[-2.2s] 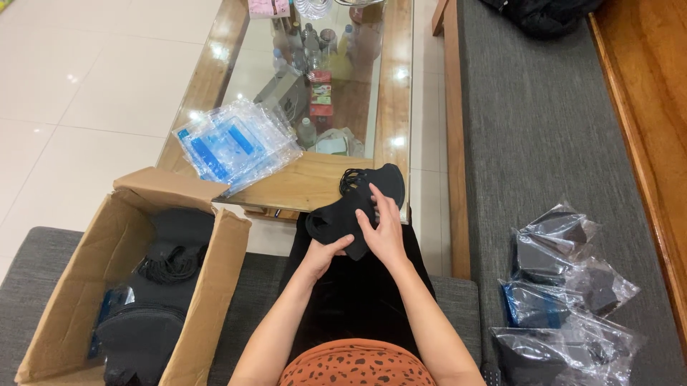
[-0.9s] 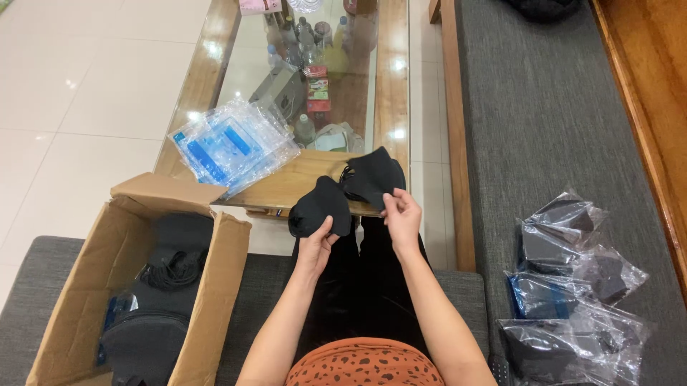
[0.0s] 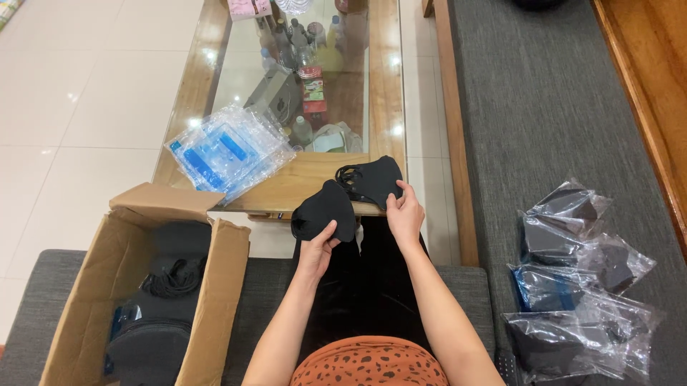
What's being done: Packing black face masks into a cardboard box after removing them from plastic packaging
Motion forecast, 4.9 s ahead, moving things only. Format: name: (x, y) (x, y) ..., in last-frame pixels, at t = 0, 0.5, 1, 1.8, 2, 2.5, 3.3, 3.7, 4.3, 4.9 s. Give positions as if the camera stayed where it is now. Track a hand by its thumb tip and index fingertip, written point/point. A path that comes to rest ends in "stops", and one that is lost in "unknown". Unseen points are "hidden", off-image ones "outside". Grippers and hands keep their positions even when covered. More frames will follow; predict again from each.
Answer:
stack of black face masks: (324, 213) (330, 216) (316, 215) (348, 211) (359, 212) (372, 218) (340, 210) (312, 207) (331, 196) (344, 207)
black face mask: (374, 180) (371, 177) (380, 163) (380, 163) (380, 163) (380, 163) (380, 163) hidden hidden hidden
black face mask: hidden hidden hidden hidden hidden hidden (358, 189) (380, 170) (379, 166) (377, 159)
left hand: (336, 219)/(324, 207) (341, 222)/(326, 208) (326, 223)/(324, 214) (359, 216)/(344, 207) (369, 216)/(358, 206) (386, 226)/(373, 220) (358, 205)/(331, 207) (327, 209)/(304, 211) (340, 199)/(329, 192) (353, 212)/(348, 206)
right hand: (393, 197)/(398, 184) (391, 191)/(395, 180) (395, 230)/(387, 229) (375, 211)/(373, 177) (384, 205)/(383, 172) (390, 191)/(388, 187) (388, 192)/(384, 188) (399, 186)/(399, 185) (398, 180)/(406, 172) (363, 200)/(369, 179)

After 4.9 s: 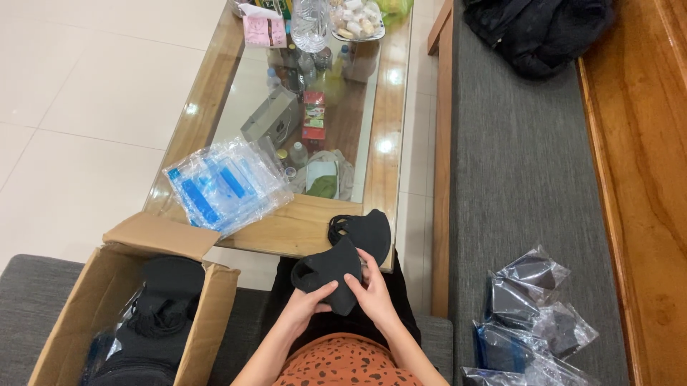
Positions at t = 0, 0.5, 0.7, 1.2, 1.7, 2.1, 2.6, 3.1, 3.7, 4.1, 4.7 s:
stack of black face masks: (327, 273) (332, 283) (332, 285) (323, 273) (319, 266) (308, 266) (302, 264) (304, 263) (322, 267) (325, 267) (330, 280)
black face mask: hidden hidden hidden (327, 268) (324, 263) (329, 254) (363, 233) stops
left hand: (336, 281)/(331, 267) (340, 290)/(337, 278) (341, 293)/(339, 281) (333, 280)/(330, 271) (333, 279)/(328, 266) (320, 275)/(314, 264) (312, 276)/(306, 267) (315, 274)/(308, 263) (332, 279)/(327, 265) (333, 275)/(329, 264) (339, 286)/(335, 275)
right hand: (346, 274)/(354, 249) (354, 263)/(353, 246) (357, 261)/(354, 260) (348, 268)/(348, 264) (347, 271)/(347, 265) (362, 259)/(360, 254) (383, 247)/(384, 244) (381, 248)/(390, 238) (348, 260)/(356, 239) (339, 268)/(352, 239) (352, 257)/(351, 255)

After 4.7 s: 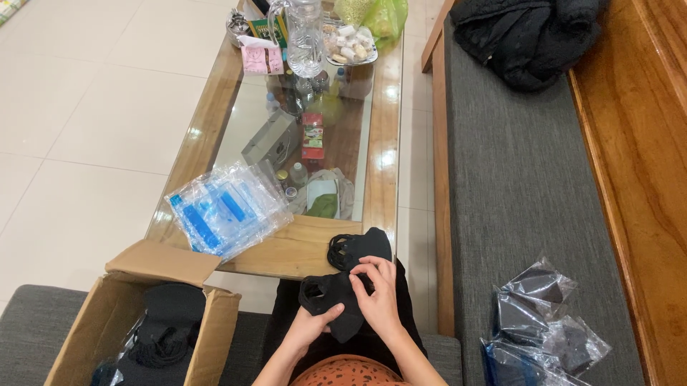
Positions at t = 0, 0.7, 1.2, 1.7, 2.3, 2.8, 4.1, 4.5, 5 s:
stack of black face masks: (332, 301) (314, 284) (314, 285) (294, 279) (305, 282) (311, 285) (329, 303) (321, 293) (315, 282)
black face mask: hidden (318, 281) (323, 281) (364, 251) stops
left hand: (341, 307)/(337, 295) (326, 286)/(321, 278) (328, 292)/(320, 281) (304, 291)/(296, 280) (317, 293)/(308, 280) (320, 293)/(309, 279) (339, 311)/(335, 299) (334, 299)/(330, 289) (329, 292)/(324, 281)
right hand: (353, 277)/(351, 275) (337, 294)/(338, 283) (347, 284)/(343, 280) (380, 263)/(386, 256) (381, 267)/(389, 252) (378, 264)/(384, 252) (353, 278)/(350, 278) (345, 286)/(344, 276) (342, 290)/(335, 284)

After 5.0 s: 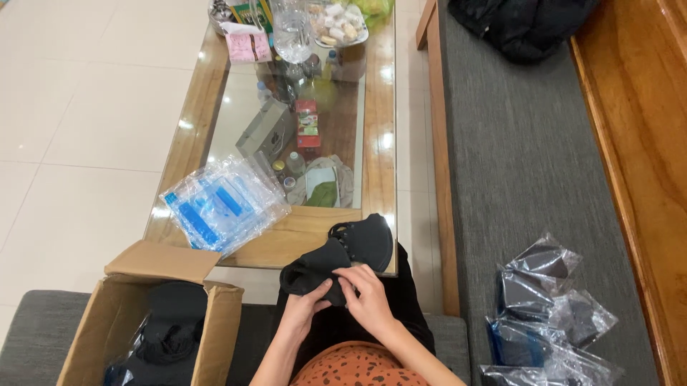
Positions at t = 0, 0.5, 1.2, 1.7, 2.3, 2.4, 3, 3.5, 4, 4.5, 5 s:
stack of black face masks: (315, 272) (298, 270) (299, 272) (305, 272) (321, 276) (324, 276) (331, 290) (325, 286) (311, 273) (301, 273) (297, 271)
black face mask: (321, 269) (360, 238) (362, 239) (361, 239) (362, 237) (362, 237) (362, 237) (362, 237) (362, 237) hidden hidden
black face mask: hidden hidden hidden hidden hidden hidden hidden (328, 281) (317, 270) (347, 247) (361, 240)
left hand: (329, 281)/(325, 270) (310, 280)/(304, 271) (310, 281)/(304, 273) (316, 281)/(308, 270) (330, 284)/(324, 270) (333, 286)/(327, 271) (342, 299)/(337, 284) (337, 294)/(333, 283) (325, 281)/(319, 272) (315, 281)/(308, 272) (308, 281)/(300, 272)
right hand: (342, 279)/(334, 273) (373, 250)/(376, 249) (380, 249)/(389, 242) (380, 250)/(386, 239) (349, 267)/(353, 247) (345, 272)/(348, 250) (350, 266)/(345, 253) (345, 272)/(344, 259) (339, 282)/(334, 275) (360, 260)/(364, 255) (380, 250)/(382, 246)

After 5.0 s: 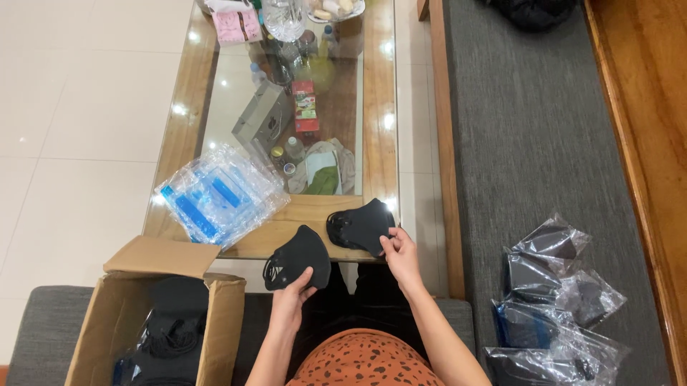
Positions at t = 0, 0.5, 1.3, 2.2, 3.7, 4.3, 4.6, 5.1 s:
stack of black face masks: (298, 261) (302, 259) (322, 263) (331, 276) (297, 260) (306, 258) (309, 260) (324, 262)
left hand: (310, 270)/(302, 260) (315, 269)/(307, 260) (332, 272)/(326, 262) (343, 286)/(340, 272) (309, 271)/(301, 262) (319, 271)/(311, 263) (321, 273)/(311, 262) (336, 273)/(330, 262)
right hand: (383, 236)/(385, 232) (385, 238)/(392, 224) (359, 249)/(363, 229) (354, 252)/(348, 242) (383, 236)/(385, 231) (385, 240)/(391, 226) (384, 240)/(389, 227) (358, 248)/(363, 231)

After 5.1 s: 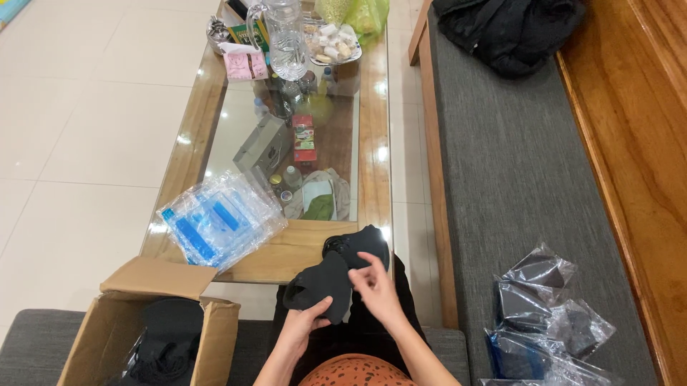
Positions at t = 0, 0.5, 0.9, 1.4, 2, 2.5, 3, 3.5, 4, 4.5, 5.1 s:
stack of black face masks: (320, 287) (328, 295) (329, 303) (316, 293) (314, 291) (291, 283) (299, 283) (305, 282) (320, 288) (326, 297) (325, 301)
black face mask: hidden hidden hidden (321, 290) (324, 281) (360, 252) stops
left hand: (331, 298)/(325, 288) (338, 308)/(335, 298) (341, 311)/(339, 302) (329, 298)/(326, 291) (327, 301)/(320, 285) (304, 295)/(292, 281) (311, 296)/(305, 286) (316, 296)/(307, 282) (332, 300)/(325, 284) (336, 308)/(334, 294) (337, 310)/(336, 299)
right hand: (353, 273)/(358, 256) (348, 282)/(351, 257) (350, 278)/(348, 275) (342, 291)/(342, 283) (351, 282)/(352, 279) (378, 265)/(380, 259) (379, 268)/(383, 254) (379, 268)/(383, 254) (344, 283)/(348, 263) (347, 280)/(348, 257) (347, 283)/(345, 278)

